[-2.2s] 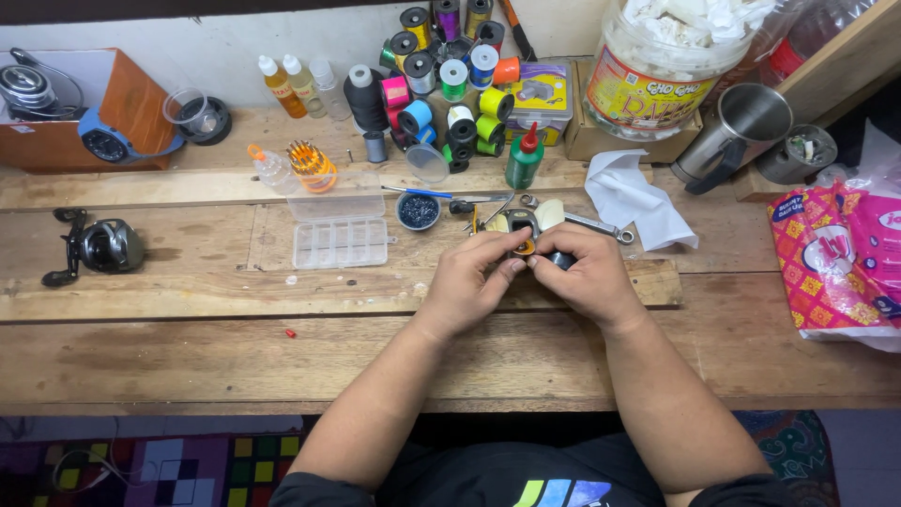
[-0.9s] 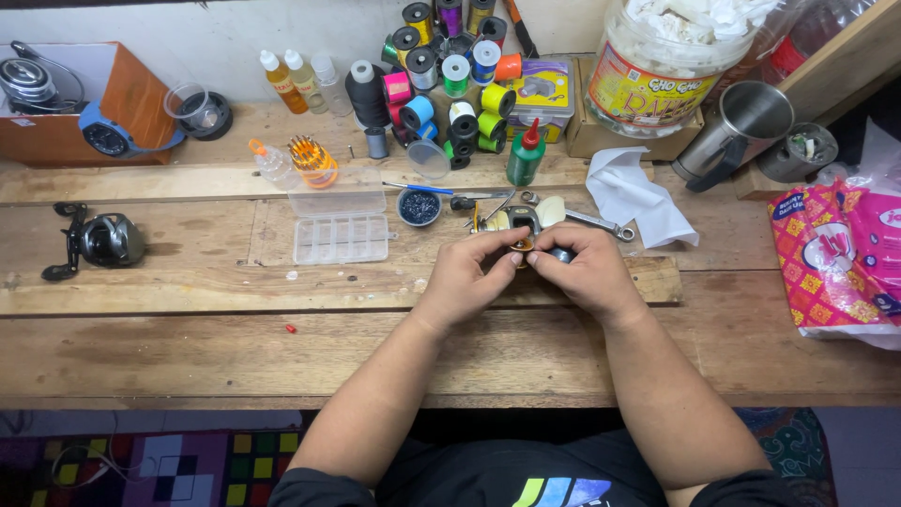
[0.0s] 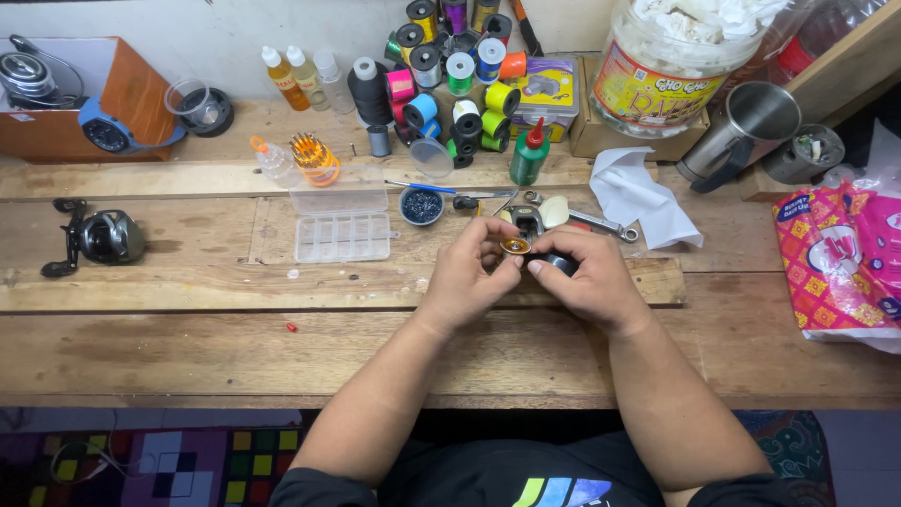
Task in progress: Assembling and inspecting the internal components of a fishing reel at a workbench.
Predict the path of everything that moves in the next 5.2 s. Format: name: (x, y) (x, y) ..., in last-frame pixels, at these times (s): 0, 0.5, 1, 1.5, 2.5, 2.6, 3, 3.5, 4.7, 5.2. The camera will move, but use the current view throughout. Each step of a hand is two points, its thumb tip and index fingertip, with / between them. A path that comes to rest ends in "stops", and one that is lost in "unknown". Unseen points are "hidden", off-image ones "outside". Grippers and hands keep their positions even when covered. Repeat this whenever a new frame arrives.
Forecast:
black electrical tape roll: (555, 262) (555, 259) (555, 257) (551, 255) (552, 238) stops
left hand: (516, 261)/(515, 230) (514, 259)/(504, 222) (516, 264)/(508, 230) (515, 264)/(508, 220) (520, 262)/(524, 249) (521, 262)/(524, 248) (520, 252)/(522, 235) (526, 258)/(521, 232) (531, 258)/(530, 228) (528, 249)/(532, 220)
right hand: (533, 264)/(530, 256) (530, 264)/(529, 236) (532, 265)/(531, 238) (529, 268)/(525, 241) (536, 248)/(544, 227) (538, 250)/(545, 228) (539, 243)/(537, 227) (540, 253)/(530, 230) (534, 253)/(539, 231) (532, 248)/(535, 226)

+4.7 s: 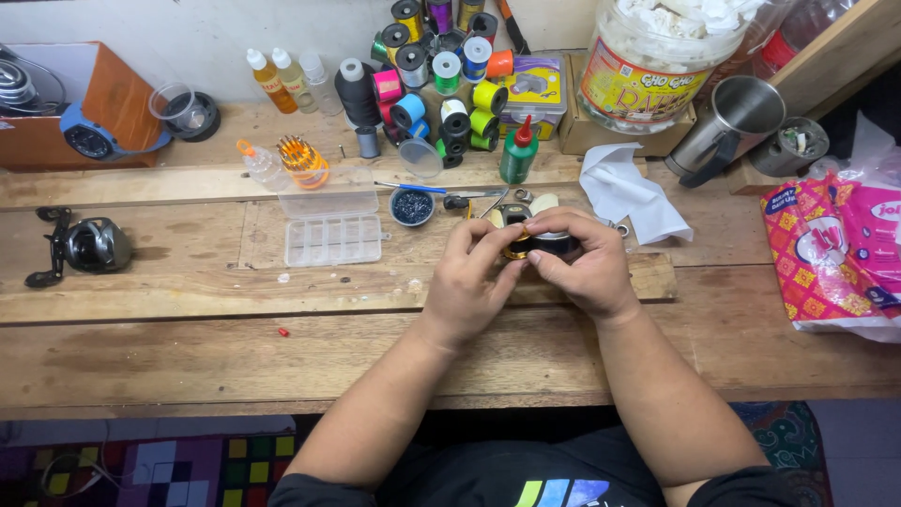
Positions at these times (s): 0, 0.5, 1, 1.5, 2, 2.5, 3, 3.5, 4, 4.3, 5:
left hand: (522, 258)/(519, 228) (519, 249)/(521, 219) (520, 251)/(520, 227) (527, 264)/(518, 231) (533, 263)/(522, 222) (524, 257)/(518, 216) (517, 256)/(516, 223) (535, 259)/(530, 228) (532, 262)/(526, 227) (517, 249)/(516, 216) (517, 251)/(496, 210)
right hand: (525, 253)/(529, 230) (522, 247)/(525, 225) (526, 255)/(534, 216) (540, 247)/(540, 215) (547, 246)/(532, 210) (543, 251)/(536, 219) (518, 265)/(525, 226) (547, 251)/(535, 214) (551, 243)/(538, 214) (546, 244)/(547, 203) (528, 275)/(544, 202)

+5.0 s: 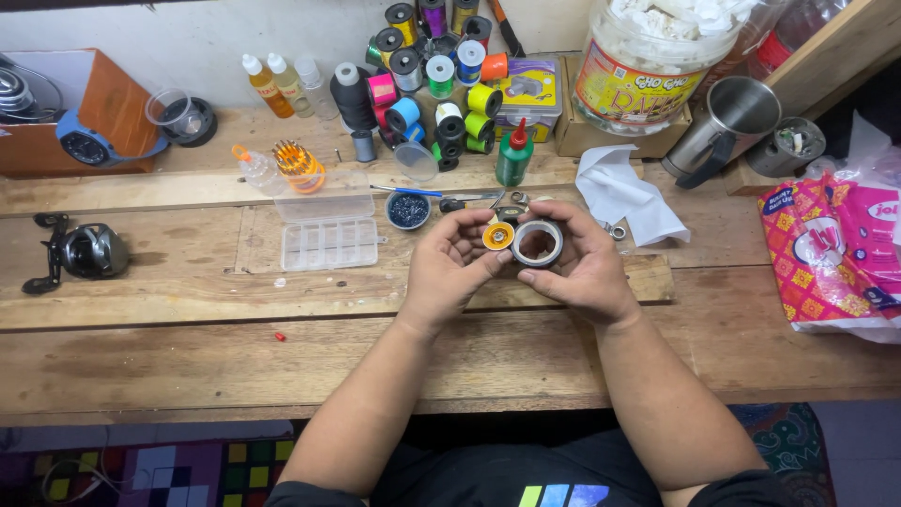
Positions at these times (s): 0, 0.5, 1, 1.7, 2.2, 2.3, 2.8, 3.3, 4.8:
gold fishing reel spool: (498, 237) (500, 249) (499, 260) (503, 255) (506, 255) (508, 252) (503, 242) stops
black electrical tape roll: (536, 244) (542, 247) (546, 245) (553, 236) (547, 233) (548, 231) (543, 233) (534, 238) (534, 231)
left hand: (509, 252)/(488, 212) (513, 264)/(502, 239) (512, 273)/(509, 246) (514, 267)/(506, 248) (512, 269)/(513, 241) (514, 268)/(514, 237) (519, 260)/(511, 219) (506, 249)/(499, 214) (511, 251)/(497, 222)
right hand: (520, 275)/(536, 203) (525, 282)/(542, 210) (527, 278)/(549, 212) (530, 257)/(562, 211) (524, 252)/(547, 209) (523, 250)/(547, 205) (520, 251)/(541, 208) (530, 252)/(531, 215) (522, 249)/(528, 234)

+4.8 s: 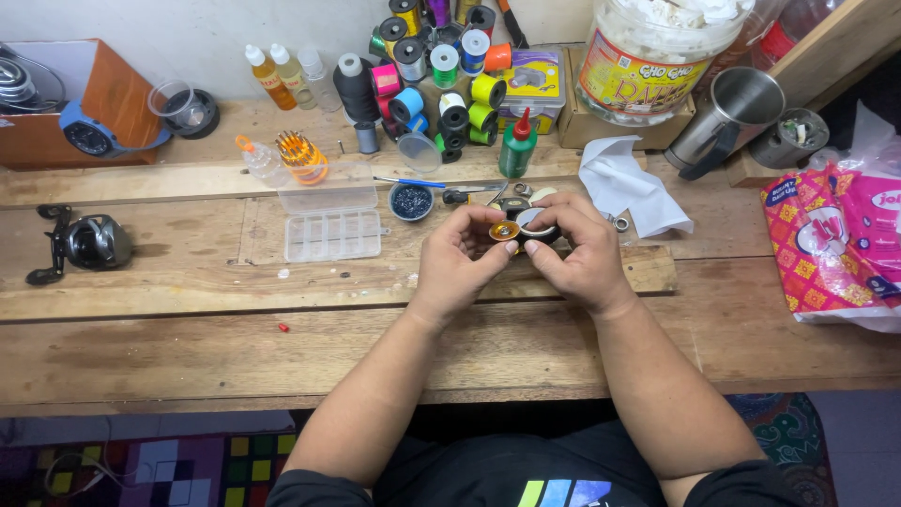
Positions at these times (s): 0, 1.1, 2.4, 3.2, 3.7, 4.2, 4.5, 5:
gold fishing reel spool: (504, 232) (510, 242) (532, 238) (530, 246) (532, 248) (530, 242) (532, 246) (530, 250)
black electrical tape roll: (538, 224) (535, 214) (496, 234) (502, 269) (496, 264) stops
left hand: (514, 244)/(500, 215) (524, 246)/(513, 207) (515, 253)/(497, 208) (533, 281)/(517, 235) (526, 266)/(514, 248) (514, 257)/(511, 255) (516, 256)/(510, 253) (517, 263)/(511, 260)
right hand: (526, 242)/(531, 226) (529, 233)/(560, 193) (523, 245)/(522, 217) (530, 262)/(524, 220) (534, 259)/(531, 222) (525, 256)/(527, 234) (528, 262)/(527, 246) (522, 268)/(520, 256)

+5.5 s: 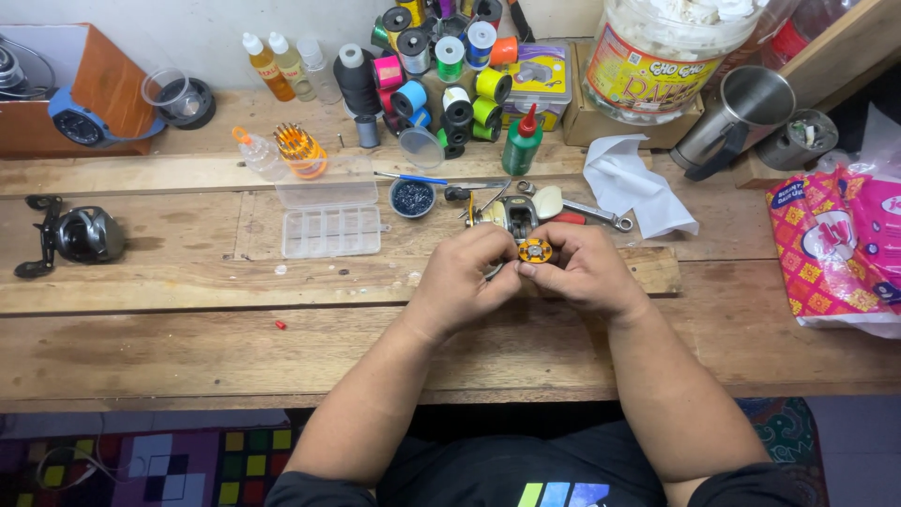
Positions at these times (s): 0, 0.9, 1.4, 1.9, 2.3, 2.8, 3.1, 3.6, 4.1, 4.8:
gold fishing reel spool: (535, 252) (595, 252) (558, 242) (549, 246) (549, 242) (548, 241) (557, 249) (547, 304) (535, 370) (535, 370)
black electrical tape roll: (491, 269) (502, 291) (499, 258) (501, 260) (497, 255) (505, 256) (493, 244) (511, 243) stops
left hand: (520, 262)/(512, 266) (508, 284)/(506, 289) (534, 263)/(514, 250) (539, 259)/(525, 257) (530, 250)/(517, 249) (537, 254)/(523, 252) (513, 242)/(514, 236) (520, 239)/(513, 232) (507, 224)/(500, 220) (509, 226)/(508, 211)
right hand: (524, 267)/(524, 254) (610, 252)/(577, 267) (569, 249)/(528, 222) (552, 242)/(547, 229) (565, 240)/(540, 223) (553, 242)/(544, 220) (551, 264)/(538, 237) (507, 281)/(526, 254) (508, 267)/(514, 258) (507, 269)/(513, 260)

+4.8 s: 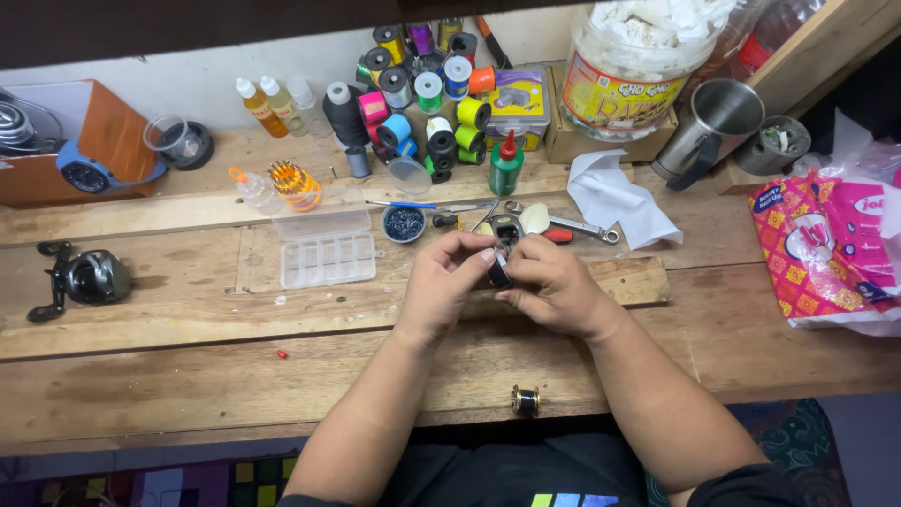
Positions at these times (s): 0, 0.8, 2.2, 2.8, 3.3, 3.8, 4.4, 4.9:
gold fishing reel spool: (525, 400) (525, 400) (522, 330) (484, 255) (486, 193) (487, 191) (504, 220) (499, 230)
black electrical tape roll: (496, 269) (490, 284) (449, 267) (420, 227) (437, 177) (226, 246) stops
left hand: (494, 250)/(493, 236) (483, 243)/(493, 241) (487, 246)/(462, 209) (435, 231)/(421, 192) (449, 203)/(439, 161) (461, 216)/(468, 179) (496, 232)/(491, 230) (479, 242)/(478, 241)
right hand: (495, 292)/(501, 282) (492, 298)/(498, 289) (529, 343)/(521, 312) (475, 268)/(468, 233) (489, 208)/(482, 180) (483, 211)/(484, 176) (505, 232)/(506, 205) (493, 243)/(499, 215)

